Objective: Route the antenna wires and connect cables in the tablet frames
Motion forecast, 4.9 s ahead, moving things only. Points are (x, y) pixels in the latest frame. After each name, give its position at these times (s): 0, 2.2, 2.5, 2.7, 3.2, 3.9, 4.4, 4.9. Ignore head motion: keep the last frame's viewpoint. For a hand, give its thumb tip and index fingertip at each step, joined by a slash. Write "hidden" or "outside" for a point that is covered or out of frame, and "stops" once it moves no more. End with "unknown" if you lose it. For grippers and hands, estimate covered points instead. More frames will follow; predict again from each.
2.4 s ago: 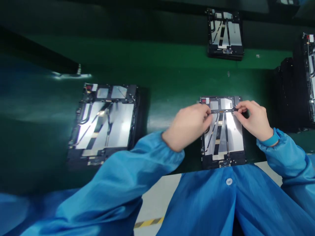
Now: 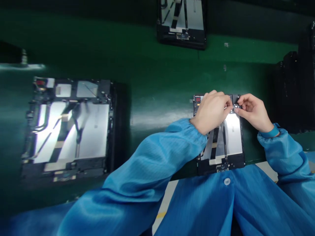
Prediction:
open tablet frame with silver plate: (220, 134) hidden (215, 142) (220, 135) (220, 136) (221, 134) stops
left hand: (229, 106)/(229, 110) outside/(299, 111) (284, 110)/(274, 110) (196, 104)/(192, 116) (194, 134)/(195, 133) (200, 147)/(196, 135) (201, 147)/(193, 143) (199, 140)/(190, 137)

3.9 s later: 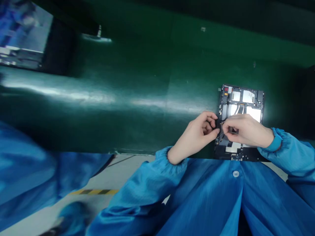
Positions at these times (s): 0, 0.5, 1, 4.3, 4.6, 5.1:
open tablet frame with silver plate: (240, 123) (239, 123) (236, 124) hidden hidden (125, 79)
open tablet frame with silver plate: hidden hidden hidden hidden (287, 29) (242, 120)
left hand: (220, 131)/(217, 120) (219, 132)/(213, 127) (219, 125)/(211, 120) unknown
right hand: (227, 130)/(227, 136) (225, 113)/(222, 119) (223, 111)/(220, 115) (238, 106)/(239, 100) (247, 105)/(246, 99) (264, 96)/(265, 87)

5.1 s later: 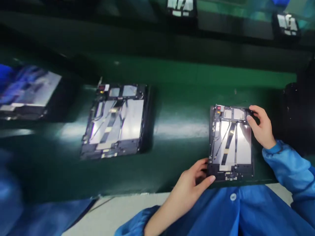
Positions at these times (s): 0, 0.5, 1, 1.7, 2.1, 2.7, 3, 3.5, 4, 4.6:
left hand: (213, 173)/(211, 159) (218, 134)/(219, 135) (201, 139)/(200, 141) (215, 128)/(213, 123) (214, 123)/(213, 125) (221, 123)/(221, 123) (225, 133)/(224, 129) (228, 136)/(230, 126) (243, 124)/(242, 126) (248, 124)/(248, 125)
right hand: (248, 117)/(249, 109) (228, 105)/(230, 108) (234, 118)/(232, 121) (230, 133)/(230, 137) (233, 132)/(235, 135) (243, 120)/(241, 121) (242, 130)/(243, 131) (247, 127)/(253, 127) (248, 126)/(254, 126) (251, 122)/(258, 122)

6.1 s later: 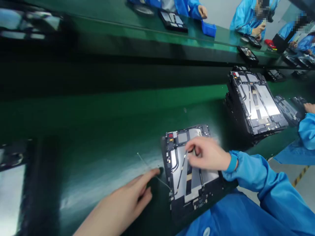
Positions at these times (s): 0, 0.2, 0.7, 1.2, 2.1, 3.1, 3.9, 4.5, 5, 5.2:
open tablet frame with silver plate: (192, 170) (190, 168) (199, 161) (201, 159) (200, 160) (200, 160) outside stops
open tablet frame with silver plate: hidden hidden hidden hidden hidden (218, 81) (218, 81) (217, 76) (213, 76) (190, 94)
left hand: (146, 189)/(161, 176) (144, 198)/(162, 178) (168, 185)/(158, 161) (175, 188)/(168, 168) (172, 167)/(163, 159) (174, 144)/(164, 145) unknown
right hand: (187, 158)/(184, 152) (164, 192)/(163, 187) (184, 178)/(183, 183) (175, 165)/(173, 171) (176, 148)/(171, 150) (199, 139)/(198, 129) (192, 156)/(187, 148) (190, 158)/(187, 155) (192, 155)/(188, 154) (196, 159)/(190, 161)

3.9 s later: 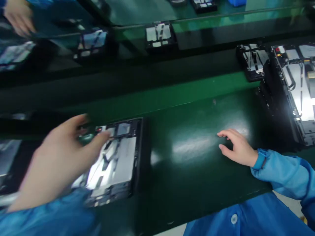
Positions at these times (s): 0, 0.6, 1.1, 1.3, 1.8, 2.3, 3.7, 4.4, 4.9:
open tablet frame with silver plate: (253, 61) (251, 54) (246, 54) (218, 80) (197, 177) (200, 179) (192, 172) (193, 172) (203, 168)
right hand: (222, 145)/(217, 137) (220, 146)/(217, 143) (221, 144)/(218, 142) (225, 150)/(220, 152) (218, 129)/(211, 127) (212, 118)/(211, 119) (215, 134)/(208, 136) (219, 133)/(212, 134) (222, 130)/(216, 132)

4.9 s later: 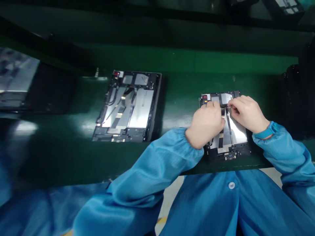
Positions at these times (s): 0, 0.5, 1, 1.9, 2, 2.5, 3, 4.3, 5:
left hand: (218, 116)/(216, 110) (229, 107)/(229, 108) (232, 104)/(232, 107) (231, 101)/(232, 103) (231, 101)/(232, 103) (232, 100)/(232, 100) (198, 136)/(202, 136) (207, 130)/(202, 120) (206, 126)/(202, 117)
right hand: (235, 107)/(228, 108) (243, 106)/(242, 104) (244, 105)/(244, 104) (236, 104)/(239, 99) (236, 104)/(239, 99) (236, 104)/(238, 100) (211, 132)/(209, 128) (208, 121)/(206, 125) (209, 110)/(204, 112)

